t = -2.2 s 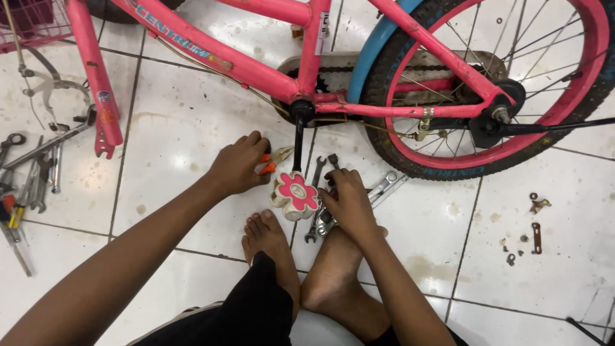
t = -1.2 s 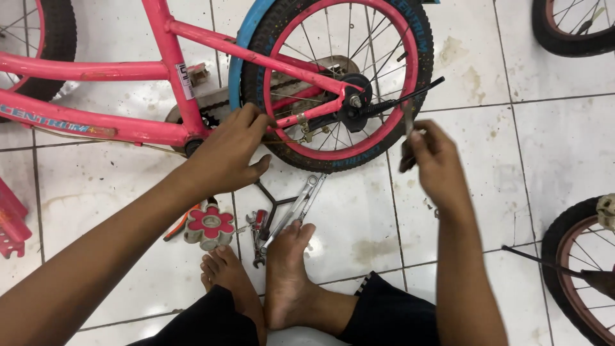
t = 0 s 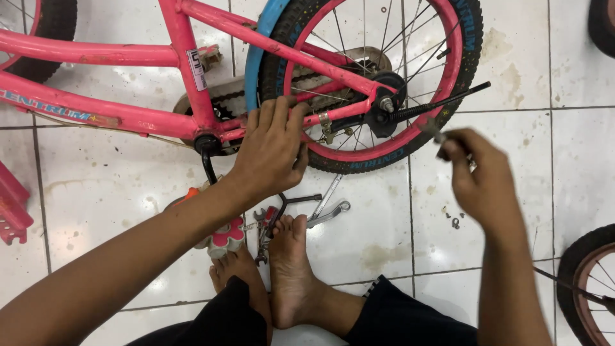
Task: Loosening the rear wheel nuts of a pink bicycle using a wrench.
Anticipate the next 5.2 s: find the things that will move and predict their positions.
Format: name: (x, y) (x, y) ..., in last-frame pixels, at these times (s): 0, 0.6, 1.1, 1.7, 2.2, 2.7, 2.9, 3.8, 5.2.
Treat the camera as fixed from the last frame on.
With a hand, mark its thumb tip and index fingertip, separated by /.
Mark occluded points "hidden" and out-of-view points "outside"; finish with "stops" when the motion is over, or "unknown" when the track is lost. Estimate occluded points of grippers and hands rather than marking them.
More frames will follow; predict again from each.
long silver ring wrench: (323, 217) (329, 212) (374, 201) (420, 207) (429, 211) (412, 210) (399, 212) (477, 112) (469, 63)
small dark open-end spanner: (438, 136) (367, 216) (363, 223) stops
left hand: (301, 145)/(303, 106) (321, 214)/(315, 209) (369, 207)/(359, 203) (411, 181)/(426, 168) (434, 217)/(434, 187) (416, 188)/(414, 179) (404, 184)/(396, 174) (338, 140)/(325, 109) (330, 119)/(316, 111)
right hand: (448, 146)/(440, 139) (368, 218)/(370, 213) (374, 216)/(368, 206) (404, 243)/(403, 226) (417, 235)/(393, 235) (398, 240)/(384, 231) (391, 239)/(379, 227) (460, 108)/(473, 107) (438, 75)/(458, 70)

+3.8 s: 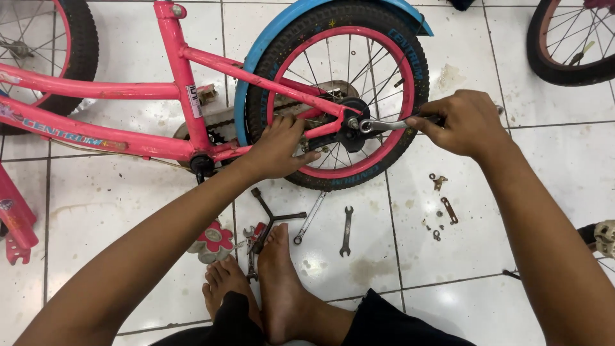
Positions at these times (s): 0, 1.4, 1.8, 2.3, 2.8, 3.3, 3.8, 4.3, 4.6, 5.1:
long silver ring wrench: (423, 121) (410, 85) (411, 87) (414, 92) (413, 85) (414, 82) (307, 54) (292, 134) (309, 149) (296, 118)
left hand: (317, 155)/(306, 131) (310, 139)/(298, 133) (308, 140)/(299, 128) (313, 139)/(299, 129) (313, 139)/(299, 127) (313, 138)/(302, 129) (310, 145)/(305, 127) (269, 148)/(273, 129) (258, 160)/(249, 83) (262, 159)/(250, 89)
right hand: (412, 120)/(424, 120) (391, 97)/(407, 92) (390, 100)/(403, 88) (393, 101)/(406, 94) (464, 38)/(456, 48) (451, 27)/(451, 51) (293, 56)/(295, 69) (233, 137)/(266, 145) (251, 180)/(271, 176) (227, 121)/(259, 121)

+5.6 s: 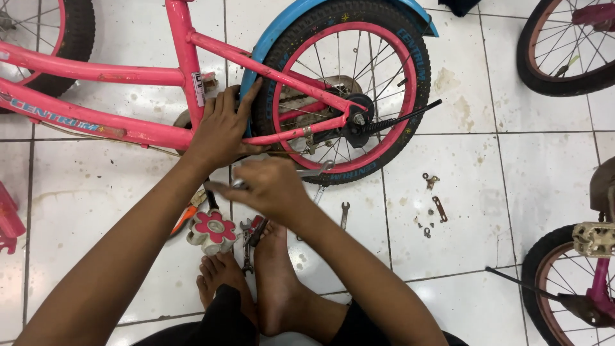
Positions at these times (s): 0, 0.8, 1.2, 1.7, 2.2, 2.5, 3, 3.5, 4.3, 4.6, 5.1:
long silver ring wrench: (283, 176) (415, 126) (410, 129) (405, 129) (411, 112) (402, 72) (317, 134) (318, 138) (402, 132) (421, 135) (415, 128)
left hand: (263, 152)/(257, 82) (266, 152)/(257, 82) (261, 152)/(254, 83) (270, 154)/(268, 103) (293, 141)/(297, 134) (287, 144)/(299, 130) (275, 152)/(277, 150) (283, 152)/(290, 139) (265, 149)/(294, 122) stops
right hand: (213, 190)/(242, 189) (475, 109)/(467, 128) (466, 115)/(458, 132) (457, 119)/(449, 133) (468, 86)/(463, 106) (440, 2)/(446, 26) (250, 147)/(267, 155) (256, 163)/(275, 163) (483, 90)/(465, 120) (484, 129)/(472, 143) (476, 122)/(466, 133)

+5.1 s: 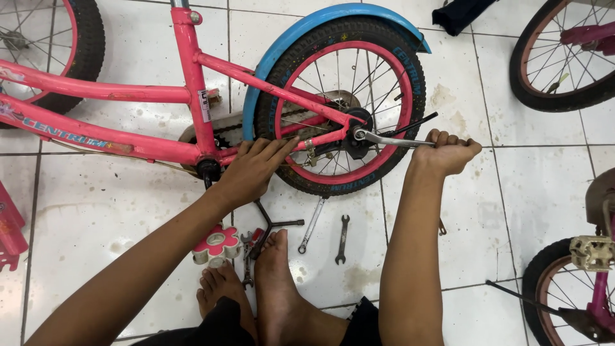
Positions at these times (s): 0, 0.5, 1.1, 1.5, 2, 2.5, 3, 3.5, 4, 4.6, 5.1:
long silver ring wrench: (413, 143) (409, 139) (412, 140) (416, 137) (413, 138) (409, 127) (410, 125) (385, 96) (324, 164) (311, 160) (323, 164)
left hand: (268, 165)/(296, 138) (271, 164)/(293, 141) (362, 135)/(362, 107) (361, 133)/(363, 105) (359, 133)/(362, 103) (358, 134)/(361, 105) (359, 136)/(362, 104) (294, 170)/(296, 88) (263, 165)/(275, 83) (261, 162)/(274, 84) (309, 135)/(319, 126)
right hand: (473, 139)/(463, 149) (471, 135)/(458, 142) (477, 133)/(460, 145) (391, 131)/(394, 129) (392, 133)/(393, 133) (389, 125)/(392, 128) (473, 98)/(462, 109) (422, 11)/(407, 41) (271, 199)/(281, 204) (248, 183)/(262, 180) (259, 173)/(270, 189)

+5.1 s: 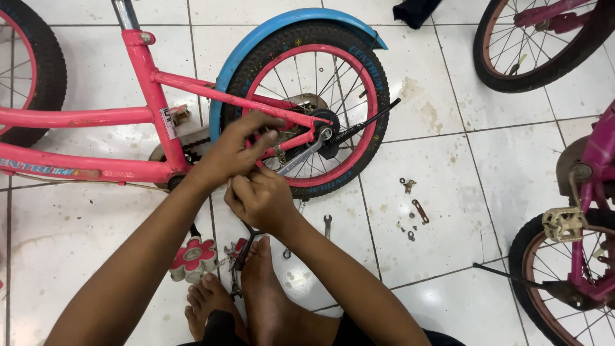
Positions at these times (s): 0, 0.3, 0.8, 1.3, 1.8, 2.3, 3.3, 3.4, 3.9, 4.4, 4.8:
long silver ring wrench: (292, 163) (310, 163) (315, 155) (365, 157) (388, 126) (383, 119) (373, 91) (361, 80) (291, 147) (292, 147) (287, 156)
left hand: (276, 137)/(285, 127) (307, 165)/(313, 171) (331, 157)/(332, 149) (306, 144)/(315, 141) (325, 139)/(327, 129) (325, 132)/(330, 124) (320, 133)/(320, 105) (317, 129)/(317, 108) (207, 79)/(222, 77) (227, 85)/(235, 82) (263, 113)/(273, 102)
right hand: (228, 179)/(242, 194) (228, 199)/(242, 207) (327, 199)/(309, 190) (396, 162)/(391, 151) (412, 119)/(405, 122) (400, 109)/(396, 113) (383, 75)/(392, 57) (369, 60)/(374, 39) (225, 165)/(243, 165) (221, 178)/(247, 175) (219, 196)/(243, 180)

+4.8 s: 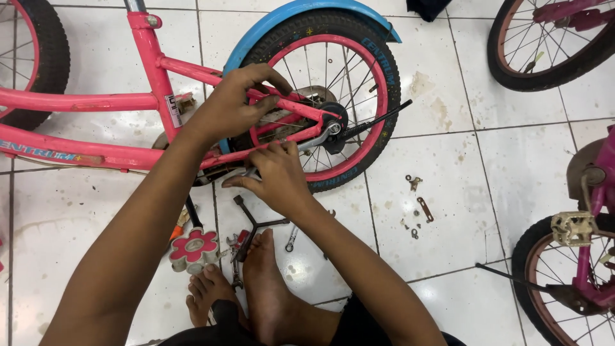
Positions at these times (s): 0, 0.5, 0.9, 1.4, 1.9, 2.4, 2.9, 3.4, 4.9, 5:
long silver ring wrench: (296, 149) (348, 141) (392, 139) (396, 141) (387, 134) (387, 121) (386, 110) (321, 54) (383, 136) (399, 138)
left hand: (274, 103)/(284, 92) (318, 174)/(340, 133) (335, 158)/(345, 162) (331, 132)/(340, 122) (332, 134)/(339, 127) (335, 134)/(333, 102) (292, 105)/(289, 83) (250, 65)/(255, 68) (296, 114)/(301, 97) (315, 129)/(322, 106)
right hand: (225, 187)/(250, 171) (406, 103)/(373, 111) (474, 124)/(428, 120) (410, 135)/(407, 139) (399, 127)/(397, 132) (397, 113)/(395, 115) (392, 101)/(411, 89) (319, 66)/(318, 51) (416, 126)/(415, 126) (436, 135)/(435, 140)

